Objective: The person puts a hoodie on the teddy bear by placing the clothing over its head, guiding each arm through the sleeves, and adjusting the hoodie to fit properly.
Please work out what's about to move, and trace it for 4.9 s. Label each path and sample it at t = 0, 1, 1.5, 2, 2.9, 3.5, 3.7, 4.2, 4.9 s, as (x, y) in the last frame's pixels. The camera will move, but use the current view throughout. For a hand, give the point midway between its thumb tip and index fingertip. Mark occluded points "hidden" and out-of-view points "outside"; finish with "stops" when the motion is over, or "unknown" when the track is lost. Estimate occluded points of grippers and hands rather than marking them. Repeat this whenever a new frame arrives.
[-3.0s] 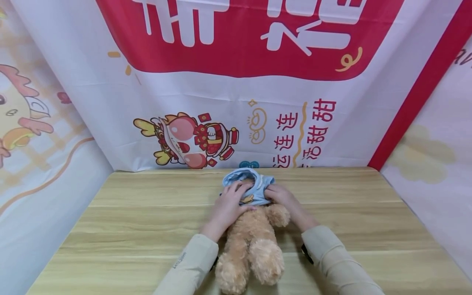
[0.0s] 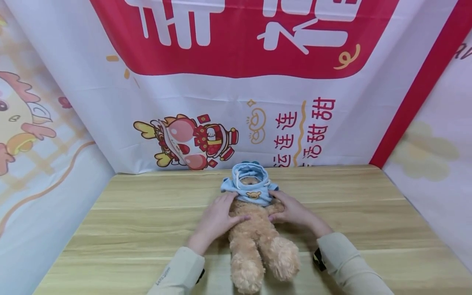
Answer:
tan plush teddy bear: (254, 225) (251, 225) (251, 225) (252, 225) (253, 220) (254, 221) (253, 220) (258, 220) (282, 216)
light blue toy hoodie: (250, 186) (248, 189) (248, 187) (248, 189) (250, 183) (248, 182) (247, 182) (247, 178) (262, 168)
left hand: (240, 201) (232, 207) (232, 207) (241, 217) (243, 209) (248, 210) (248, 209) (249, 207) (265, 200)
right hand: (264, 203) (261, 210) (262, 207) (261, 213) (266, 208) (266, 209) (266, 207) (269, 198) (279, 185)

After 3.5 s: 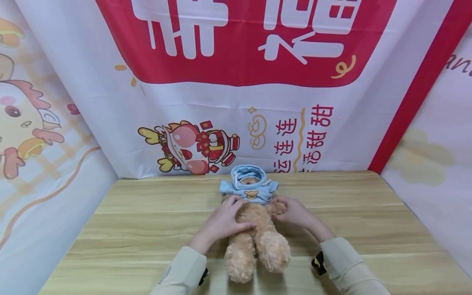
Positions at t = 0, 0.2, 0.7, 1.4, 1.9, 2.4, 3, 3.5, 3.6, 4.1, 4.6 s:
tan plush teddy bear: (255, 224) (255, 223) (260, 223) (283, 219) (283, 220) (283, 221) (273, 220) (268, 220) (267, 220) (262, 221) (262, 220)
light blue toy hoodie: (249, 186) (248, 186) (248, 182) (263, 172) (261, 175) (260, 175) (249, 172) (243, 175) (241, 176) (235, 181) (236, 186)
left hand: (249, 213) (249, 212) (251, 210) (266, 203) (265, 207) (255, 201) (262, 190) (254, 193) (252, 194) (246, 198) (241, 200)
right hand: (267, 212) (267, 210) (270, 201) (280, 189) (276, 192) (272, 193) (272, 193) (273, 193) (273, 193) (273, 199) (270, 195)

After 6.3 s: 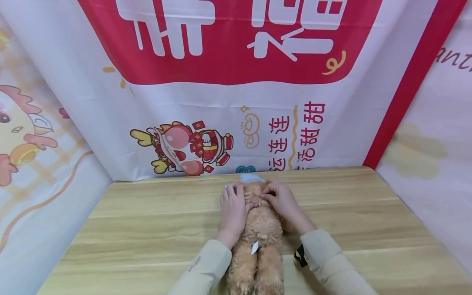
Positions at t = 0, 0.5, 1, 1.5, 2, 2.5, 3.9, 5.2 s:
light blue toy hoodie: (250, 179) (248, 181) (249, 183) (251, 183) (251, 185) (251, 185) (255, 188) (253, 190)
right hand: (257, 195) (259, 201) (260, 201) (259, 194) (261, 199) (255, 198) (266, 198) (255, 197)

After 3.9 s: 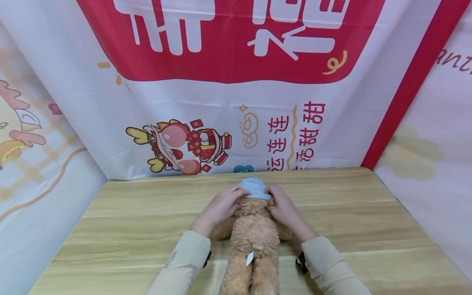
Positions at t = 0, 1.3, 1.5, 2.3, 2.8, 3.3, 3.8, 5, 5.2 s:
tan plush teddy bear: (254, 238) (257, 237) (257, 236) (254, 228) stops
light blue toy hoodie: (254, 188) (251, 191) (251, 189) (245, 182) (249, 186) (251, 187) (251, 189) (250, 191) (249, 193)
left hand: (243, 199) (240, 196) (248, 197) (251, 206) stops
right hand: (265, 199) (253, 197) (252, 194) (250, 188) (258, 193) (259, 196) (259, 195) (257, 196) (257, 198)

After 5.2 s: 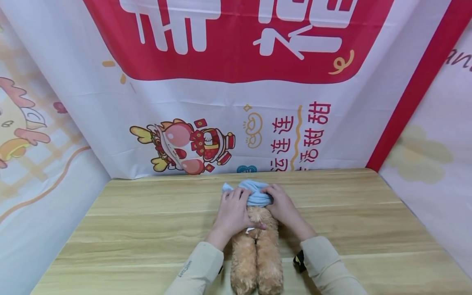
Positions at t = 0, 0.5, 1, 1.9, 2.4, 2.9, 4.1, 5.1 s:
right hand: (261, 199) (258, 208) (259, 208) (261, 190) (255, 190) (258, 184) (250, 184) (244, 187)

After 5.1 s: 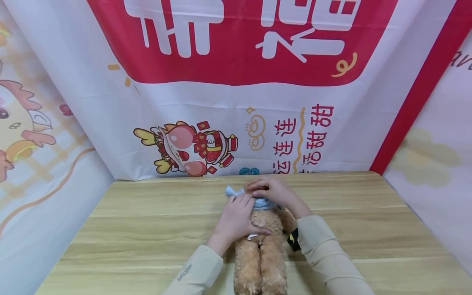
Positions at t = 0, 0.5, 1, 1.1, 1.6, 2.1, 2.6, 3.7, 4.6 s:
right hand: (246, 189) (248, 189) (252, 183) (253, 182) (248, 183) (256, 186) (258, 187) (261, 183) (251, 190)

